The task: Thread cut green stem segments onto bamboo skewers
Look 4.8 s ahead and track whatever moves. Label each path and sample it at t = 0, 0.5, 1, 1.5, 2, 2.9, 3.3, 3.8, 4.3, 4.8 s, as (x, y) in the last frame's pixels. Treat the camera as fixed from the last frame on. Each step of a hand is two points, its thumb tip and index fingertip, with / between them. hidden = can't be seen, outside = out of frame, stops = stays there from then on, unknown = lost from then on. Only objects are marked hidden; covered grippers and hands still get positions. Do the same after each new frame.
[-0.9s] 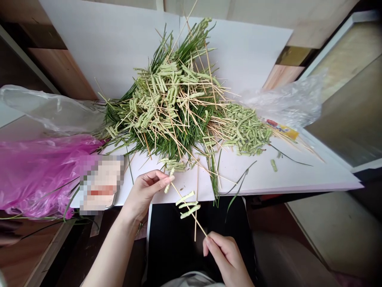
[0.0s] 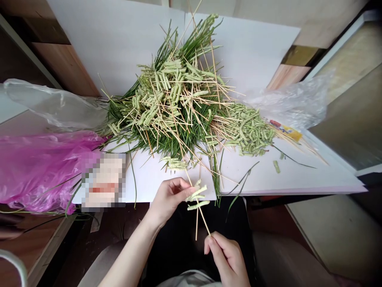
cut green stem segment: (195, 189) (196, 188) (196, 189) (189, 197) (188, 197) (189, 198) stops
left hand: (196, 188)/(188, 193) (179, 177)/(183, 170) (176, 178)/(177, 176) (175, 172)/(175, 175) (178, 176)/(175, 176) (179, 176)/(175, 177) (179, 177)/(174, 179) (179, 176)/(175, 180) (179, 178)/(174, 176) (182, 178)/(179, 180)

